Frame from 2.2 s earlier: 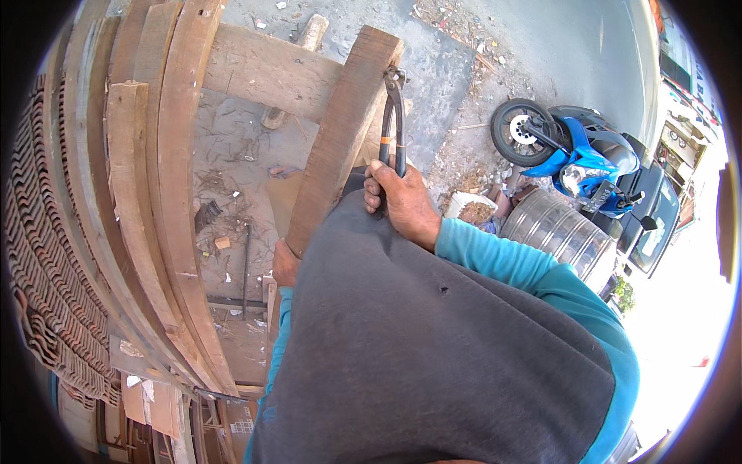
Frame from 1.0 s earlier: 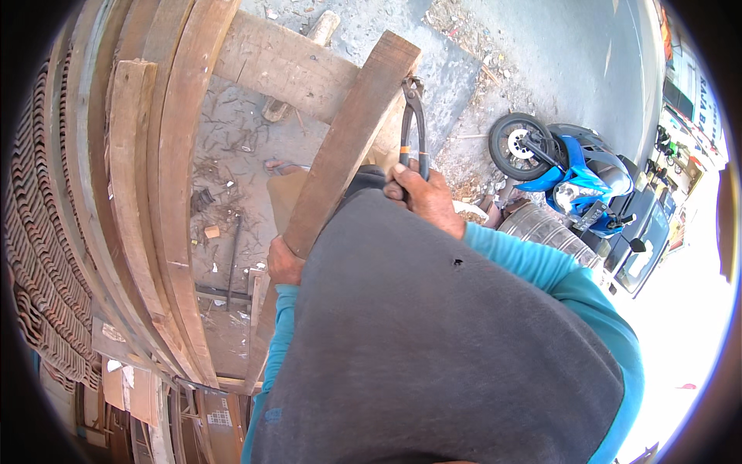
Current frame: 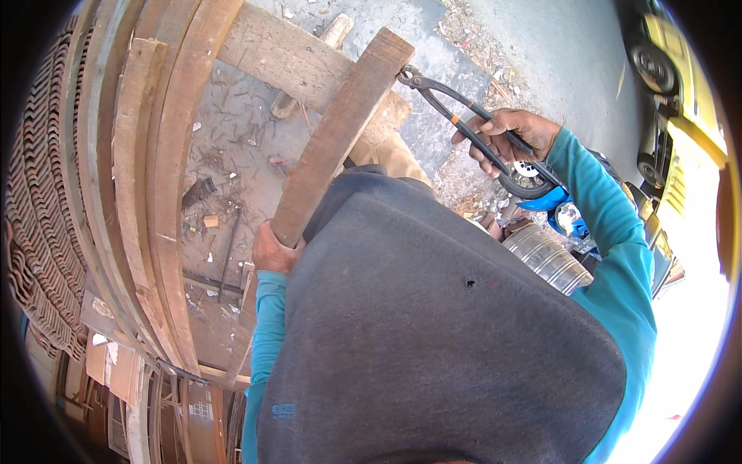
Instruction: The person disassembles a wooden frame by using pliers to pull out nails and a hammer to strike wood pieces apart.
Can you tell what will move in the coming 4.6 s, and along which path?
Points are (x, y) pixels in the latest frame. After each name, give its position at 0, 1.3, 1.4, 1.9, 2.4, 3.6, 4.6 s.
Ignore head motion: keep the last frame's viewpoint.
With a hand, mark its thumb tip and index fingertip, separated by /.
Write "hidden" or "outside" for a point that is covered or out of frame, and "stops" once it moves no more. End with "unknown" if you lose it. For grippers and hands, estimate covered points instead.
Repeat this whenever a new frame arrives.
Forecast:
long-handled pincer pliers: (470, 121) (275, 199) (257, 211) (132, 233) (132, 218) (133, 231) (133, 231)
long narrow wooden beam: (292, 216) (261, 255) (264, 254) (248, 293) (237, 321) (253, 284) (252, 228)
black-handled claw hammer: hidden (180, 371) (180, 371) (180, 371) (180, 371) (180, 371) (246, 370)
left hand: (298, 238)/(273, 222) (290, 220)/(261, 205) (292, 217)/(264, 204) (237, 276)/(229, 279) (226, 317)/(223, 320) (193, 342)/(192, 348) (247, 353)/(234, 344)
right hand: (484, 125)/(461, 142) (321, 203)/(295, 190) (299, 208)/(274, 194) (151, 206)/(126, 218) (152, 199)/(119, 201) (253, 292)/(247, 276) (254, 360)/(232, 359)

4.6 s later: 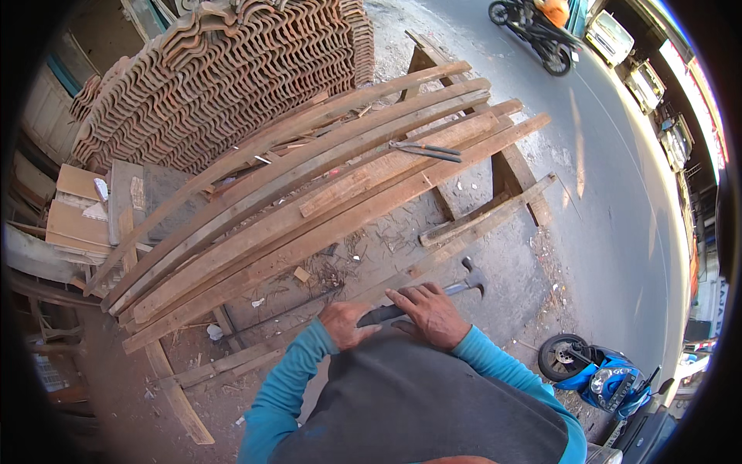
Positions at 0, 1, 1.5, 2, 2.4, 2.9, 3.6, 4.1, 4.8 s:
black-handled claw hammer: (423, 299) (526, 287) (576, 220) (603, 237) (628, 193) (600, 140) (568, 155) (575, 154) (583, 165)
short wooden block: (333, 195) (335, 186) (450, 202) (534, 211) (544, 197) (537, 192) (535, 195) (537, 192) (535, 188)
left hand: (375, 326)/(369, 308) (342, 206)/(323, 197) (452, 226)/(431, 213) (532, 230)/(519, 224) (543, 213)/(529, 205) (538, 206)/(529, 208) (537, 204)/(527, 208) (540, 198)/(527, 204) (540, 195)/(526, 201)
right hand: (402, 322)/(396, 293) (503, 305)/(509, 307) (547, 237)/(552, 233) (585, 243)/(578, 243) (628, 194)/(615, 183) (621, 124)/(607, 119) (587, 129)/(580, 139) (589, 129)/(582, 138) (603, 134)/(598, 146)

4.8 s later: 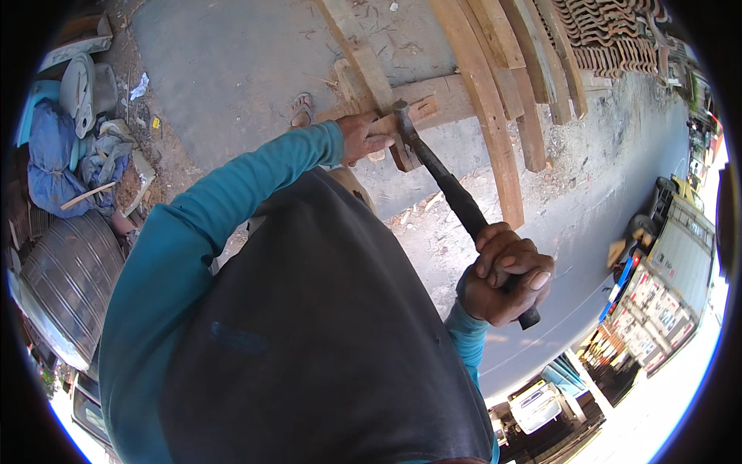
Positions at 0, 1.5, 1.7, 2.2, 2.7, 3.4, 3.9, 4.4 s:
black-handled claw hammer: (454, 195) (423, 180) (442, 128) (343, 154) (388, 215) (329, 171) (327, 173) (313, 62)
short wooden block: (401, 117) (377, 84) (376, 79) (362, 76) (360, 102) stops
left hand: (389, 142)/(380, 125) (338, 104)/(340, 98) (341, 100)/(339, 96) (341, 109)/(338, 109) (345, 143)/(334, 134) (337, 134)/(324, 134) (343, 132)/(330, 131) (343, 138)/(330, 137)
right hand: (550, 277)/(510, 263) (489, 222)/(460, 218) (511, 139)/(481, 157) (386, 187)/(381, 172) (458, 315)/(440, 281) (382, 155)/(365, 159) (375, 101)/(348, 109) outside

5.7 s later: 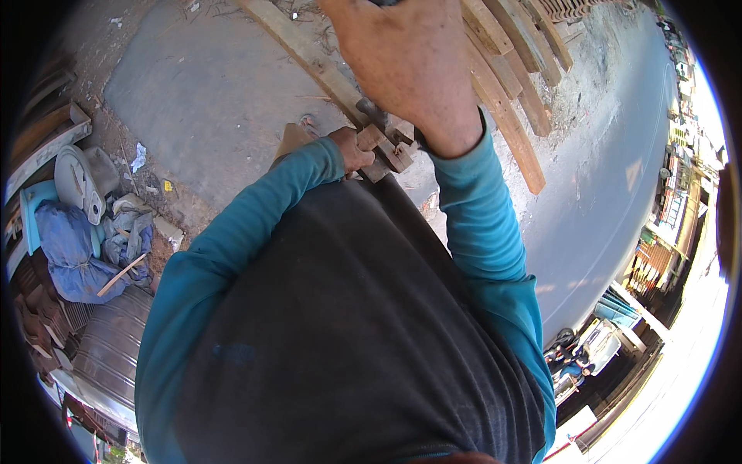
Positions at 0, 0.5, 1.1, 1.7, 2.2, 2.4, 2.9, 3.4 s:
black-handled claw hammer: (373, 110) (353, 12) (535, 17) (428, 110) outside outside hidden hidden
short wooden block: (377, 133) (392, 120) (372, 147) (232, 109) (207, 58) (187, 64) (122, 26) hidden
left hand: (373, 156)/(357, 163) (385, 158)/(362, 127) (358, 155)/(370, 135) (218, 103)/(232, 107) (204, 43)/(223, 59) (197, 59)/(202, 70) (143, 30)/(138, 30) outside
right hand: outside outside outside (386, 53)/(382, 72) (331, 5)/(327, 33) outside outside unknown

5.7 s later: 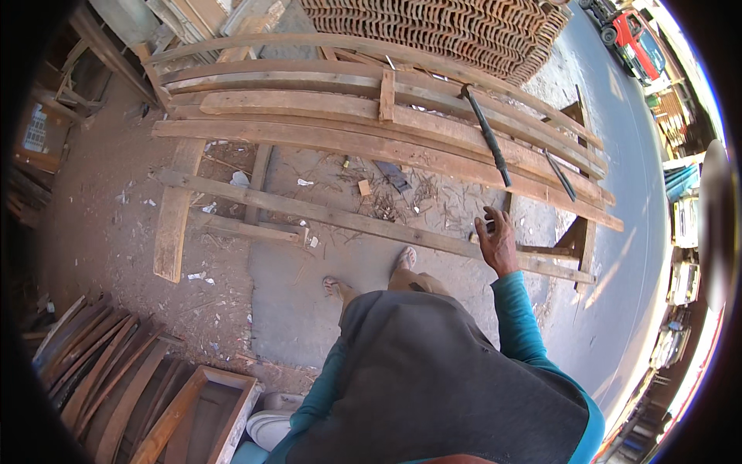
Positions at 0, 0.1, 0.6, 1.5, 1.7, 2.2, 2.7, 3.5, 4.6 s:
blue keypad mobile phone: hidden hidden hidden (339, 329) (315, 326) (299, 312) (283, 298) (310, 307) hidden
left hand: (325, 354)/(324, 349) (316, 364)/(315, 359) (337, 353)/(330, 345) (353, 343)/(331, 324) (333, 339)/(311, 329) (309, 321)/(296, 312) (292, 309)/(280, 299) (323, 305)/(310, 295) (418, 262)/(415, 253)
right hand: (479, 222)/(487, 209) (468, 237)/(475, 223) (457, 227)/(460, 215) (440, 220)/(439, 211) (417, 218)/(415, 207) (389, 213)/(387, 202) (386, 219)/(386, 209) (358, 293)/(357, 288) (498, 255)/(496, 248)

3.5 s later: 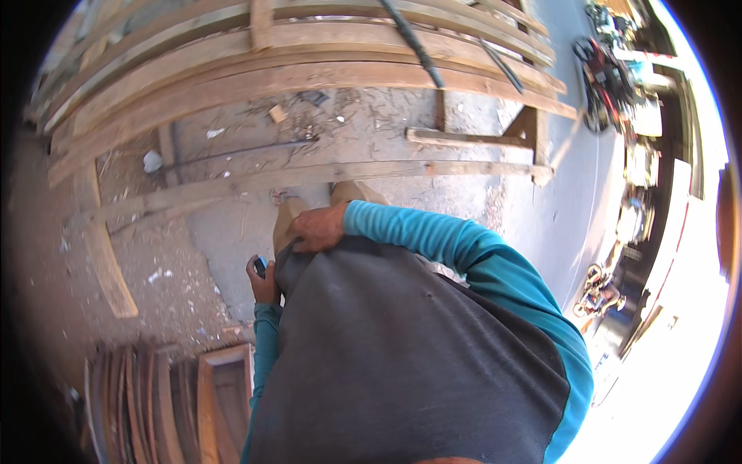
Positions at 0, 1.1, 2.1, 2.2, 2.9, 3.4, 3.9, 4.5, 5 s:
long narrow wooden beam: (313, 175) (313, 175) (314, 181) (315, 185) (322, 196) (293, 217) stops
black-handled claw hammer: (410, 38) (410, 38) (410, 38) (410, 38) (410, 38) (394, 20) (396, 16) (386, 26) (384, 26)
short wooden block: (262, 21) (262, 21) (262, 21) (262, 21) (262, 21) (263, 20) (256, 24) (241, 1) (281, 19)
left hand: (271, 262)/(256, 255) (355, 183)/(349, 174) (287, 208)/(277, 203) (300, 203)/(291, 202) (335, 168)/(323, 164) (271, 54)/(246, 38) (267, 50)/(241, 35) (247, 27)/(228, 15) (265, 45)/(260, 22)
right hand: (296, 252)/(294, 242) (444, 173)/(440, 163) (446, 129)/(447, 129) (450, 116)/(451, 117) (443, 66)/(444, 53) (402, 59)/(414, 49) (419, 56)/(427, 52) (419, 59)/(423, 45) (421, 55)/(423, 44)

